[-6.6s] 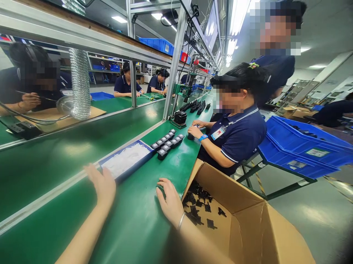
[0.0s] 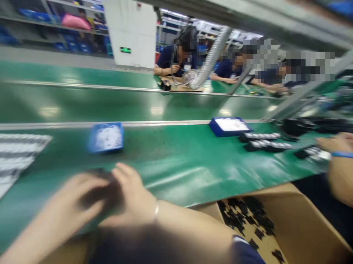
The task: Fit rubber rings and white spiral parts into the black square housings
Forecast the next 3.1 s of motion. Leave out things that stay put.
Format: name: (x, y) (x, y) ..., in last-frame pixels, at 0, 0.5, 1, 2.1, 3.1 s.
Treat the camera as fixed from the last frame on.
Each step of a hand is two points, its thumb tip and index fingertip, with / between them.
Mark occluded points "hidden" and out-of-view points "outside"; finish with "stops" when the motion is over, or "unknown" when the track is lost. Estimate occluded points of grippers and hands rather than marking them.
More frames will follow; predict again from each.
bunch of black square housings: (104, 189) (136, 175) (131, 178) (126, 174) (133, 171)
right hand: (97, 234)/(115, 173) (135, 190)/(139, 162) (132, 193)/(135, 161) (132, 186)/(129, 161) (138, 189)/(137, 154)

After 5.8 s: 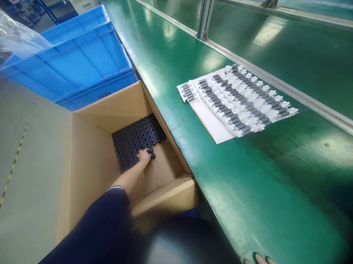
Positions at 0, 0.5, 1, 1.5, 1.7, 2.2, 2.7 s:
bunch of black square housings: (150, 153) (170, 165) (215, 195) outside outside outside outside

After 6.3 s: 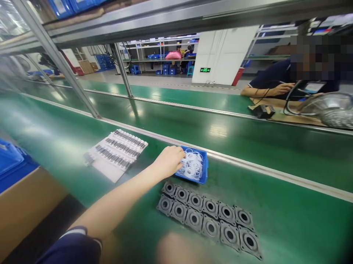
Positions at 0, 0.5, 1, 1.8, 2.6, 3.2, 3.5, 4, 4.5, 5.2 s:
bunch of white rubber rings: hidden hidden (185, 158) (192, 168) (154, 200) (161, 195) (168, 196) (169, 203) (160, 199) (175, 211)
white rubber ring: hidden hidden hidden hidden hidden hidden hidden (175, 201) (180, 196) (181, 194)
left hand: (180, 163)/(183, 160) (184, 161)/(185, 160) (183, 160)/(185, 160) (195, 171)/(190, 167) (151, 197)/(160, 196) (159, 195)/(167, 190) (166, 197)/(174, 190) (170, 201)/(177, 196) (161, 197)/(168, 194) (172, 207)/(182, 207)
right hand: outside outside outside (198, 170)/(196, 168) (174, 181)/(169, 175) (175, 193)/(173, 186) (173, 196)/(177, 200) (178, 200)/(182, 204) (183, 189)/(186, 197) (194, 198)/(185, 190)

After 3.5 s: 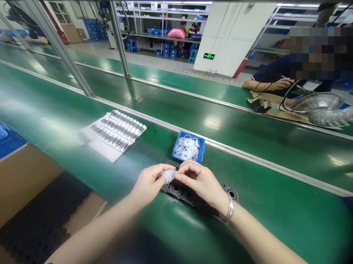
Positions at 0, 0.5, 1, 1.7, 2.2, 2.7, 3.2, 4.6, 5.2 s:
bunch of white rubber rings: (169, 175) (170, 181) (161, 177) (174, 188) (181, 190) (187, 196) (183, 193) (200, 201) (205, 203)
white rubber ring: hidden hidden hidden hidden hidden (196, 191) (192, 181) stops
left hand: (167, 176)/(174, 170) (171, 179)/(177, 175) (162, 176)/(168, 173) (172, 184)/(181, 184) (178, 184)/(187, 182) (182, 191)/(195, 186) (183, 188)/(190, 187) (201, 195)/(208, 195) (206, 198)/(212, 199)
right hand: (175, 175)/(179, 178) (181, 177)/(183, 181) (183, 170)/(186, 176) (194, 178)/(185, 170) (189, 190)/(191, 192) (197, 191)/(199, 194) (195, 178)/(197, 181) (211, 185)/(212, 189) (225, 194)/(216, 185)

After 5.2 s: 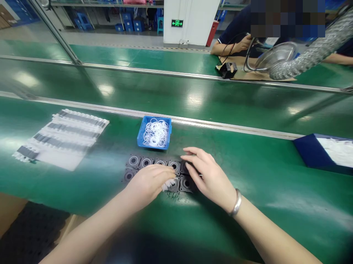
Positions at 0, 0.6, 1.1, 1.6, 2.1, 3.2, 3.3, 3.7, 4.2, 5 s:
bunch of white rubber rings: (169, 184) (180, 187) (183, 183) (186, 179) (191, 174) (185, 185) (177, 189) (109, 198) (114, 198) (122, 198)
white rubber ring: hidden hidden hidden hidden (208, 170) hidden hidden (197, 168) stops
white rubber ring: hidden hidden hidden hidden hidden (194, 182) (186, 185) (130, 179) (125, 175) (122, 175)
left hand: (169, 179)/(176, 178) (179, 179)/(187, 178) (186, 182)/(190, 181) (188, 175)/(193, 174) (193, 172)/(198, 169) (189, 182)/(195, 180) (178, 184)/(184, 182) (106, 193)/(118, 186) (120, 198)/(128, 194) (123, 194)/(131, 187)
right hand: (188, 169)/(179, 163) (194, 165)/(195, 169) (196, 164)/(192, 163) (202, 176)/(199, 172) (212, 167)/(212, 171) (199, 184)/(200, 187) (190, 183)/(191, 186) (135, 174)/(137, 177) (141, 174)/(129, 171) (144, 176)/(147, 178)

